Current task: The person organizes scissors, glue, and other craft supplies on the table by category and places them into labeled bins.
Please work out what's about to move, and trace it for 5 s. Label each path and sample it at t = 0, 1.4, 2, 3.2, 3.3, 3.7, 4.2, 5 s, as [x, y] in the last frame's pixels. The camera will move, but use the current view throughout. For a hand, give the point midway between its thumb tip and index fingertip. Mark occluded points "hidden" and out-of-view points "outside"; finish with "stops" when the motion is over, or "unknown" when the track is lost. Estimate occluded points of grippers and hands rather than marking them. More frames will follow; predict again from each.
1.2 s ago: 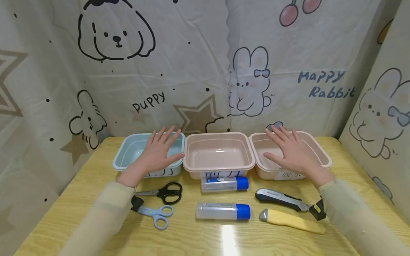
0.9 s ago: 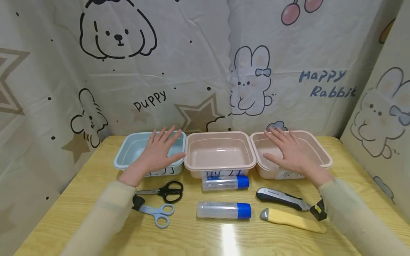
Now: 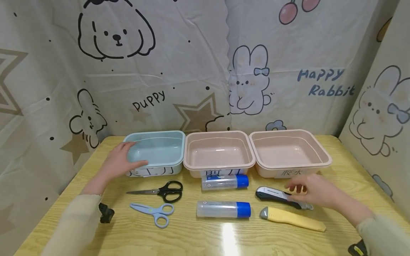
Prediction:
black and white utility knife: [283, 198] [261, 178] [233, 163] [176, 151] [172, 152] [161, 155] [153, 158] [156, 163]
left hand: [143, 151] [130, 154] stops
right hand: [283, 191] [262, 178] [237, 163] [183, 151] [179, 151] [166, 152] [159, 156] [163, 152]

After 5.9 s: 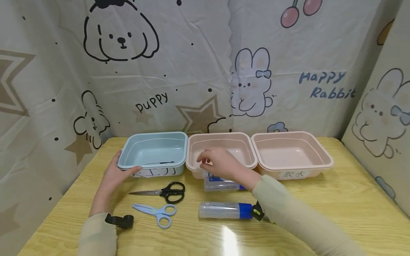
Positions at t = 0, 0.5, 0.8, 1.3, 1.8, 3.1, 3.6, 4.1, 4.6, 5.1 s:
yellow utility knife: [295, 221] [295, 221] [295, 221] [294, 220] [294, 220] [228, 169] [201, 158] [181, 154] [167, 153] [159, 155]
right hand: [198, 163] [237, 181] [259, 198] [286, 220] [294, 221] [228, 170] [204, 160] [188, 155] [173, 153] [165, 155]

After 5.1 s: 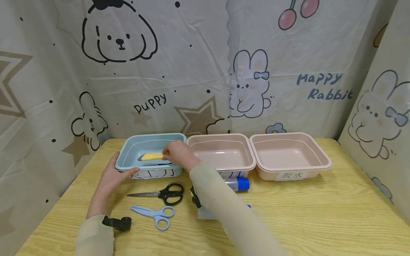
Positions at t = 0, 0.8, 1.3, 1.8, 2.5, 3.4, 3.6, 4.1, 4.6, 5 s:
black scissors: [160, 194] [160, 194] [160, 194] [160, 194] [160, 194] [160, 194] [160, 194] [160, 196] [167, 182] [186, 166]
right hand: [164, 156] [171, 155] [196, 149] [224, 153] [278, 154] [311, 156] [313, 157] [315, 158] stops

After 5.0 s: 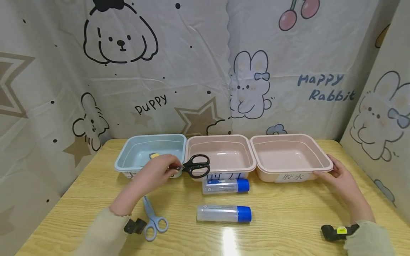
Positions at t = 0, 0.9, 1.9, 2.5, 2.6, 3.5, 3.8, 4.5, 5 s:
black scissors: [186, 167] [223, 157] [224, 165] stops
light blue scissors: [152, 219] [152, 219] [152, 219] [152, 219] [152, 219] [152, 219] [155, 218] [168, 199] [190, 180]
left hand: [180, 168] [218, 156] [215, 155] [187, 168] [183, 171] [157, 208] [154, 209] [165, 196] [185, 178]

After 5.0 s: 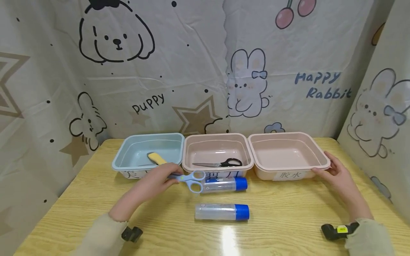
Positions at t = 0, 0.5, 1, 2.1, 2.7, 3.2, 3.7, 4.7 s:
light blue scissors: [186, 179] [208, 158] [218, 154] [216, 160] stops
clear glue bottle with blue cap: [222, 212] [222, 212] [222, 212] [222, 212] [222, 212] [222, 212] [222, 208] [248, 191]
left hand: [183, 177] [204, 158] [214, 154] [216, 154] [225, 182] [219, 206] [215, 207] [237, 188]

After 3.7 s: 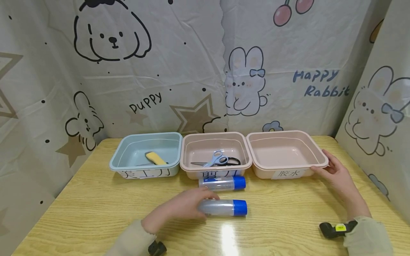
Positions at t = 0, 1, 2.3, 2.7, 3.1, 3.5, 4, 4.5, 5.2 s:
clear glue bottle with blue cap: [220, 208] [246, 190] [279, 156] [282, 153] [277, 159] [280, 162] stops
left hand: [213, 207] [235, 187] [267, 155] [271, 152] [271, 157] [270, 156] [260, 159] [239, 175] [217, 187]

